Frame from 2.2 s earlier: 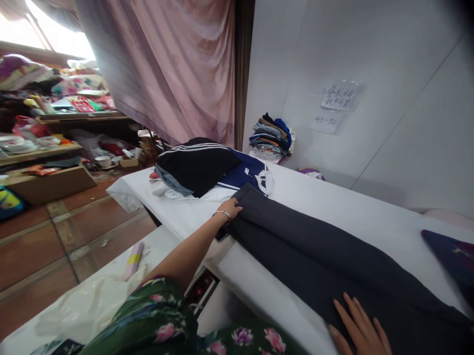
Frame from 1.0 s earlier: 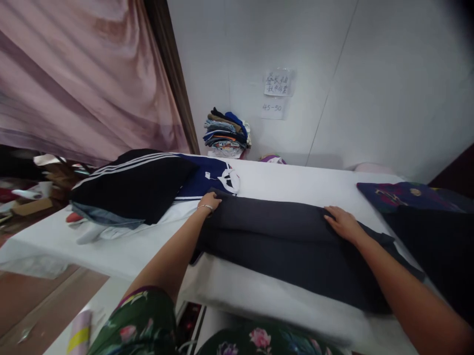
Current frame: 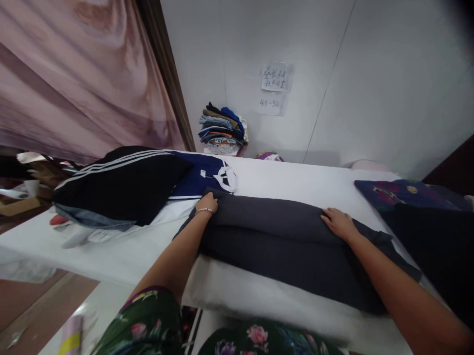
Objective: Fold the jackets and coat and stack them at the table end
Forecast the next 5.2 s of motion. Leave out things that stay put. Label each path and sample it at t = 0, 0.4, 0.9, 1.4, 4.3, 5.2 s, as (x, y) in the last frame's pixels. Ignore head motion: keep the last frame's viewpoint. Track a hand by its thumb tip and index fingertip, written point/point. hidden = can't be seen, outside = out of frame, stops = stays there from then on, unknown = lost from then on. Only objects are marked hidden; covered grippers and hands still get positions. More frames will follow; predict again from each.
dark gray jacket: (285, 243) (288, 245) (290, 247) (293, 245) (267, 234) (294, 245)
left hand: (215, 199)/(214, 199) (205, 199)/(201, 199) (202, 233)/(196, 237) (206, 229)/(200, 229) unknown
right hand: (322, 214)/(321, 210) (300, 226)/(297, 216) (304, 255)/(295, 240) (303, 260)/(299, 244) (352, 249)/(352, 235) (348, 248)/(337, 241)

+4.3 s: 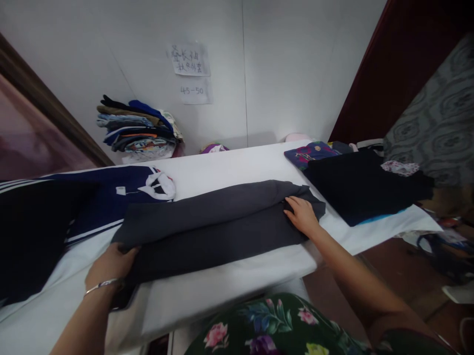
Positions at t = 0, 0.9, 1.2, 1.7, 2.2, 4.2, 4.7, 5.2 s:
dark gray jacket: (218, 229) (244, 227) (242, 223) (243, 221) (244, 225) (264, 218) (274, 217) (276, 215)
right hand: (287, 209)/(285, 199) (285, 210)/(278, 207) (284, 214)/(276, 210) (236, 216)/(231, 204) (235, 224)/(232, 213) (277, 169)/(256, 168) unknown

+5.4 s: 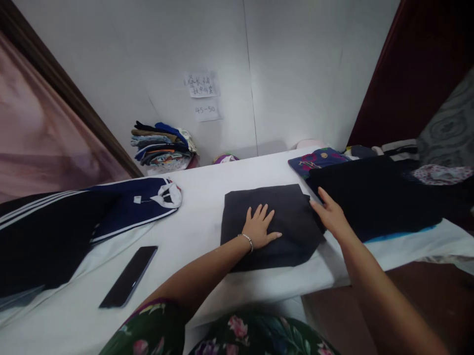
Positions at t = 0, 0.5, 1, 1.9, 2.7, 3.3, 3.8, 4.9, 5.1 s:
dark gray jacket: (270, 227) (270, 229) (270, 229) (230, 218) stops
left hand: (281, 233)/(275, 211) (287, 261)/(286, 235) (231, 220)/(226, 212) (198, 216)/(191, 213) (219, 228)/(220, 223) (237, 243)/(238, 237) (234, 241)/(240, 229) (209, 246)/(215, 244) (207, 244)/(212, 244)
right hand: (312, 199)/(318, 187) (279, 201)/(283, 192) (310, 203)/(318, 200) (269, 202)/(272, 198) (261, 223)/(255, 213) (264, 236)/(259, 225) (261, 229)/(258, 226) (242, 244)/(241, 233) (249, 237)/(245, 237)

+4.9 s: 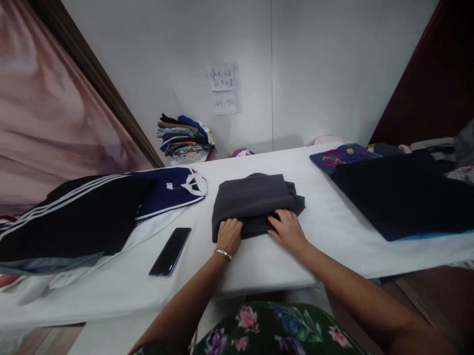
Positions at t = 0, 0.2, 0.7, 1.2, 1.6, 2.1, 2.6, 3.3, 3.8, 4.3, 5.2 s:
dark gray jacket: (254, 203) (256, 204) (254, 204) (255, 206) (247, 203) (257, 211) stops
left hand: (238, 229)/(242, 228) (236, 228)/(240, 228) (216, 239)/(220, 232) (216, 241)/(220, 235) (215, 200)/(212, 200) (229, 182)/(227, 185) (230, 180)/(226, 185) (230, 180)/(223, 183) (236, 183)/(232, 184) stops
right hand: (270, 230)/(269, 219) (275, 224)/(271, 224) (265, 234)/(259, 226) (275, 237)/(264, 235) (270, 185)/(266, 185) (255, 175)/(259, 171) (254, 178)/(255, 171) (251, 179)/(256, 181) (246, 183)/(247, 182) (243, 181)/(250, 183) (257, 178)/(262, 180)

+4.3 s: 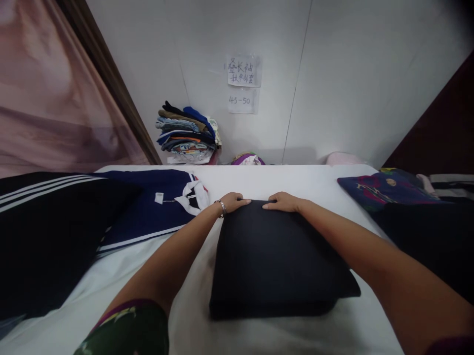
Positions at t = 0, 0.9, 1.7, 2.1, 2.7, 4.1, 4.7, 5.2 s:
left hand: (251, 202)/(241, 207) (249, 202)/(241, 208) (254, 207)/(248, 199) (264, 227)/(259, 213) (286, 269)/(283, 239) (239, 295)/(244, 274) (219, 308)/(232, 291) (227, 303)/(233, 298)
right hand: (263, 208)/(269, 210) (280, 205)/(284, 206) (277, 205)/(278, 195) (290, 208)/(286, 202) (325, 253)/(323, 236) (349, 295)/(339, 273) (345, 285)/(346, 258) unknown

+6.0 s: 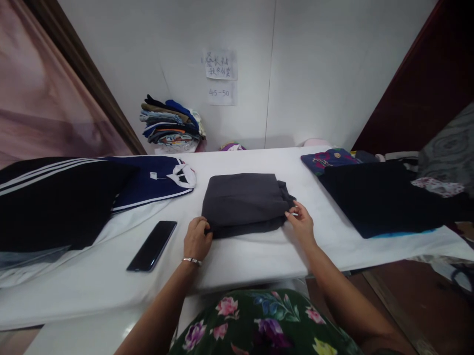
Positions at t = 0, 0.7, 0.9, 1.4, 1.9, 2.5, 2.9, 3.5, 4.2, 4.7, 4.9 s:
left hand: (207, 232)/(209, 231) (205, 233)/(211, 229) (202, 236)/(209, 232) (200, 241)/(209, 237) (216, 184)/(216, 188) (234, 172)/(230, 180) (235, 173)/(231, 179) (239, 172)/(236, 176) (245, 175)/(241, 182) (240, 180)/(238, 177) (239, 187)/(236, 183)
right hand: (287, 213)/(292, 201) (281, 216)/(284, 200) (281, 218)/(282, 203) (282, 219)/(286, 203) (282, 180)/(284, 174) (269, 170)/(271, 169) (271, 173)/(272, 175) (267, 170)/(269, 174) (250, 176)/(249, 169) (245, 189)/(245, 182) (244, 189)/(245, 182)

